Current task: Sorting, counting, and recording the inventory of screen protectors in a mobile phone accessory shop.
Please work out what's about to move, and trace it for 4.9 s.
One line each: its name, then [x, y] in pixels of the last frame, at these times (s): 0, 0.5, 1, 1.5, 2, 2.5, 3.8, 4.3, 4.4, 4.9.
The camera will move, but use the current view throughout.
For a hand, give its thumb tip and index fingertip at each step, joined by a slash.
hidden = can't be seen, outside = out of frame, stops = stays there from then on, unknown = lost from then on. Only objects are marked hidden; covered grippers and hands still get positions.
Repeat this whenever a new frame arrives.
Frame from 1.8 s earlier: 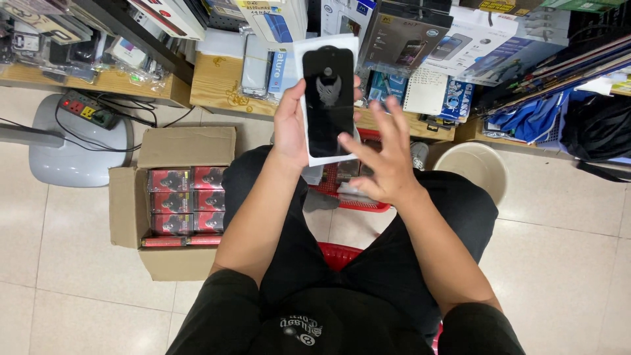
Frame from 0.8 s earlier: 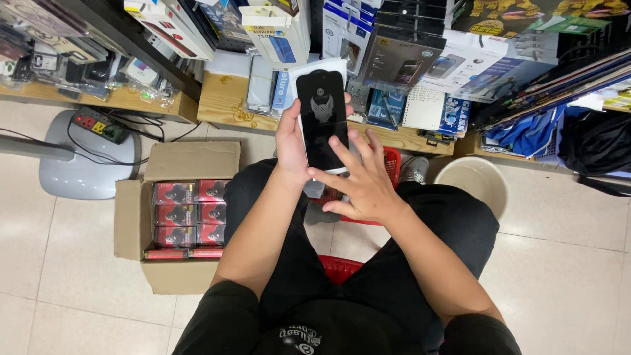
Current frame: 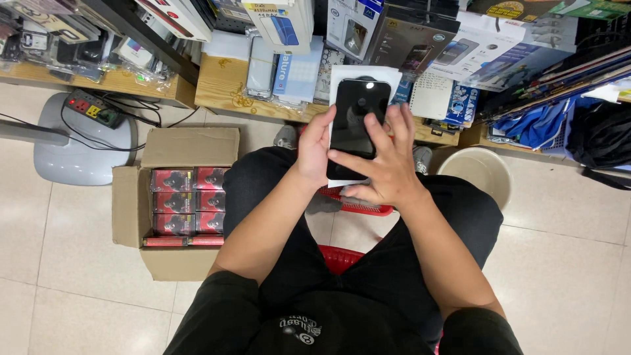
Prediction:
black glass screen protector: [355, 128] [368, 141] [375, 150] [373, 146] [367, 141] [373, 147] hidden [330, 115] [325, 114] [322, 110]
white paper sleeve: [358, 124] [373, 136] [378, 145] [373, 144] [370, 137] [377, 143] [346, 133] [320, 117] [319, 113] [322, 107]
left hand: [331, 107]/[368, 106] [345, 114]/[384, 124] [353, 119]/[395, 118] [361, 123]/[376, 116] [343, 117]/[380, 122] [372, 124]/[391, 107] [358, 111]/[358, 96] [316, 86]/[336, 90] [300, 73]/[335, 94] [294, 75]/[339, 75]
right hand: [346, 198]/[329, 157] [398, 164]/[406, 105] [380, 170]/[372, 116] [366, 167]/[374, 110] [407, 144]/[404, 92] [385, 160]/[390, 105] [353, 167]/[350, 122] [333, 202]/[323, 162] [335, 199]/[322, 162] [353, 196]/[338, 160]

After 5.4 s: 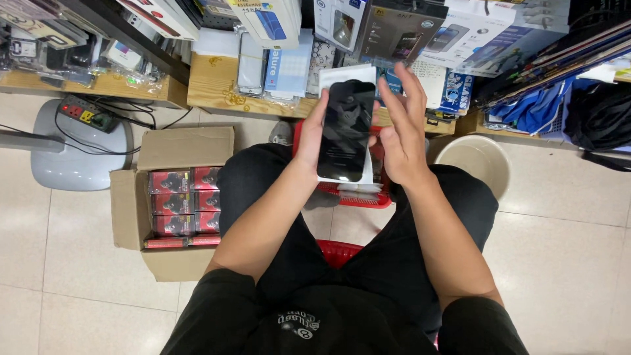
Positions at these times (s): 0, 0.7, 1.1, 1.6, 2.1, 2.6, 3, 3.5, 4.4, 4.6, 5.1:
black glass screen protector: [347, 130] [349, 128] [328, 114] [329, 117] [341, 135] [359, 140] [373, 124] [368, 118] [362, 110] [362, 113] [371, 114]
white paper sleeve: [348, 124] [342, 119] [327, 110] [334, 110] [343, 128] [365, 134] [370, 117] [369, 101] [323, 97] [327, 99] [327, 107]
left hand: [326, 91]/[369, 95] [316, 93]/[337, 91] [302, 88]/[324, 87] [315, 76]/[349, 83] [328, 89]/[355, 90] [343, 102]/[387, 129] [368, 114]/[379, 98] [381, 120]/[362, 101] [330, 102]/[321, 79] [330, 104]/[320, 75] [331, 109]/[332, 71]
right hand: [387, 128]/[381, 84] [378, 122]/[367, 98] [371, 161]/[344, 126] [358, 208]/[341, 162] [388, 177]/[363, 128] [413, 146]/[393, 100] [387, 146]/[377, 106] [377, 120]/[385, 78] [383, 104]/[355, 99] [392, 98]/[345, 103] [409, 96]/[356, 92]

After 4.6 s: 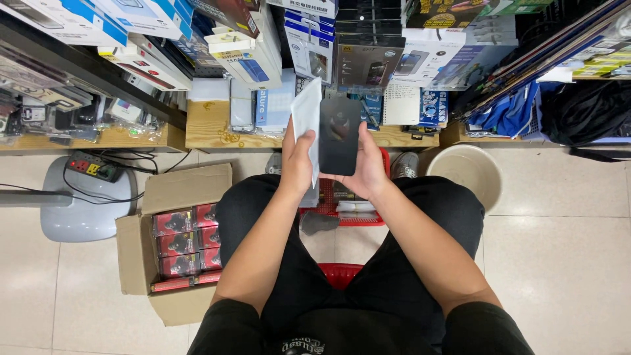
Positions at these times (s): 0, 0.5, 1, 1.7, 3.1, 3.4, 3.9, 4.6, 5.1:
black glass screen protector: [340, 136] [346, 136] [398, 118] [397, 146] [416, 115] [423, 110] [392, 143] [383, 148] [421, 121]
white paper sleeve: [308, 128] [304, 136] [270, 118] [302, 128] [334, 129] [341, 134] [338, 134] [335, 142] [340, 164]
left hand: [311, 132]/[299, 108] [307, 137]/[305, 104] [275, 123]/[265, 101] [314, 138]/[306, 111] [332, 131]/[334, 128] [335, 132]/[340, 124] [329, 130]/[339, 124] [329, 141]/[339, 139] [347, 142]/[342, 148]
right hand: [364, 120]/[324, 129] [378, 116]/[330, 119] [442, 107]/[378, 84] [440, 143]/[364, 131] [454, 113]/[411, 84] [457, 104]/[430, 76] [406, 156]/[386, 103] [384, 156]/[372, 115] [439, 113]/[415, 89]

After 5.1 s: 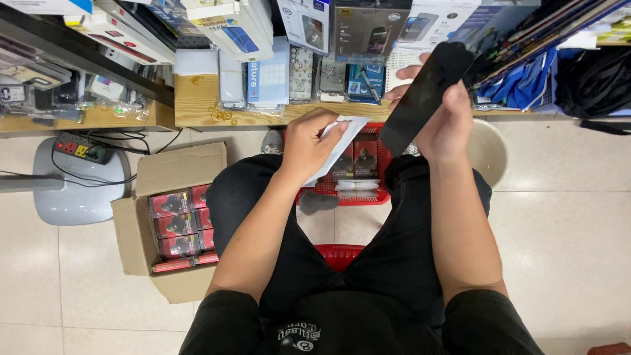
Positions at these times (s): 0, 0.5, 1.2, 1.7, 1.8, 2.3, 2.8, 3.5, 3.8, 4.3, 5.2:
black glass screen protector: [426, 99] [412, 91] [409, 93] [387, 97] [379, 98] hidden hidden hidden hidden hidden hidden
white paper sleeve: [336, 147] [341, 127] [343, 134] [356, 139] [352, 148] [343, 150] [338, 151] [331, 130] [329, 172] [303, 163] hidden
left hand: [343, 123]/[338, 128] [341, 120]/[346, 116] [353, 127]/[356, 118] [358, 129]/[350, 142] [355, 128]/[354, 139] [341, 118]/[344, 121] [339, 110]/[341, 106] [278, 92]/[254, 73] [246, 106]/[227, 83] [264, 104]/[248, 88] [263, 106]/[246, 90]
right hand: [448, 90]/[421, 61] [439, 79]/[455, 47] [422, 85]/[458, 49] [396, 95]/[419, 52] [403, 91]/[405, 55] [368, 111]/[354, 100] [349, 127]/[343, 111] [332, 137]/[332, 130] [330, 173]/[333, 173] [303, 173]/[310, 168] [298, 172]/[308, 172]

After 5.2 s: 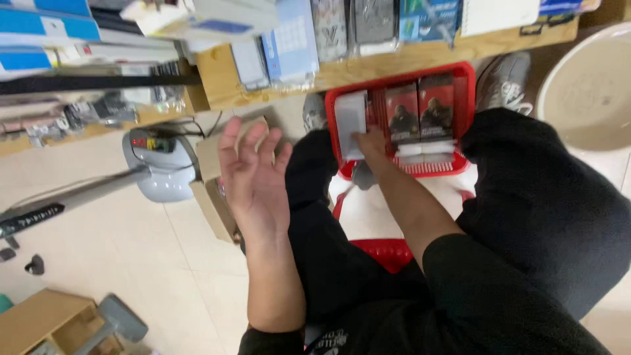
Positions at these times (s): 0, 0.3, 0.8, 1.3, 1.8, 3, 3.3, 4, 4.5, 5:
stack of white paper sleeves: [351, 124] [357, 127] [359, 123] [362, 127] [287, 279] outside outside outside outside outside
open red gorilla-print box: hidden hidden hidden hidden [252, 261] [254, 288] stops
left hand: [253, 158]/[235, 121] [259, 157]/[242, 122] [269, 152]/[258, 118] [254, 149]/[234, 121] [267, 292]/[235, 240] outside outside/[315, 347] outside/[350, 325] outside/[358, 328] outside/[363, 340]
right hand: [350, 136]/[363, 131] [351, 133]/[365, 130] [355, 126]/[371, 122] [352, 130]/[369, 126] [294, 271]/[307, 227] outside outside outside outside outside

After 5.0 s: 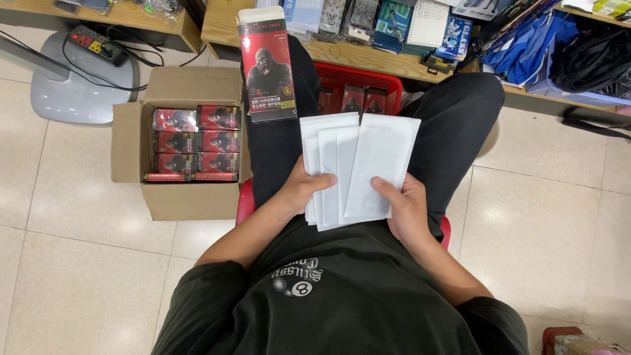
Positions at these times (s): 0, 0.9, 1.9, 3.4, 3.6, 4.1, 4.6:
stack of white paper sleeves: [355, 169] [362, 172] [368, 167] [363, 166] [377, 161] [366, 164] [362, 167]
left hand: [341, 183]/[336, 149] [343, 186]/[337, 152] [339, 179]/[336, 148] [348, 173]/[339, 143] [330, 166]/[330, 147] [336, 166]/[332, 144] [348, 163]/[337, 139]
right hand: [373, 175]/[374, 172] [398, 171]/[397, 169] [389, 172]/[395, 161] [380, 171]/[388, 157] [414, 163]/[418, 151] [391, 169]/[392, 158] [380, 172]/[378, 157]

